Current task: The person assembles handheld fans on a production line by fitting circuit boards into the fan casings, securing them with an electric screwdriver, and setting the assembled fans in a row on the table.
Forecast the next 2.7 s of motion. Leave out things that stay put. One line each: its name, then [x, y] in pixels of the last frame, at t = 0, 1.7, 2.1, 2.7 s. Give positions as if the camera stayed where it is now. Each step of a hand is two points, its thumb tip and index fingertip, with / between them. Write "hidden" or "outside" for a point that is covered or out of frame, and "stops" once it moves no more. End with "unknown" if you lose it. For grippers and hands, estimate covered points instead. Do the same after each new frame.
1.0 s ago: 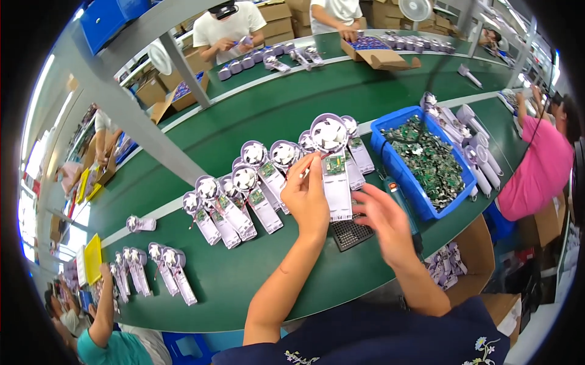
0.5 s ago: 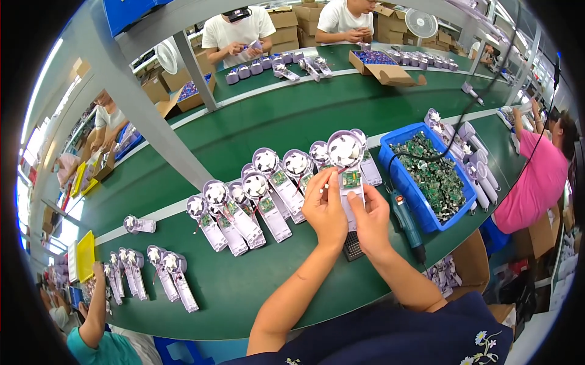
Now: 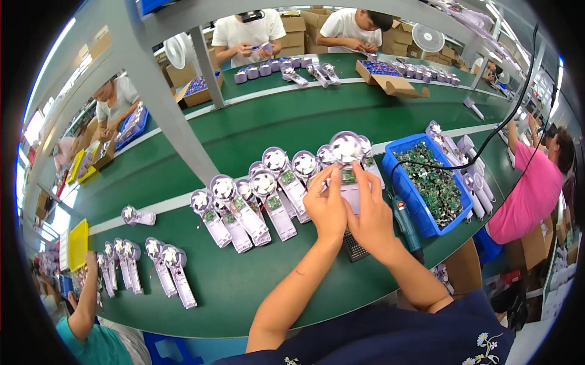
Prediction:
lilac handheld fan casing with circuit board: [349, 172] [310, 74] stops
left hand: [338, 170]/[337, 167] [262, 288]/[269, 285] [270, 292]/[270, 289] [278, 293]/[276, 293]
right hand: [350, 197]/[366, 161] [294, 83]/[299, 74] [323, 79]/[320, 67] [326, 80]/[325, 73]

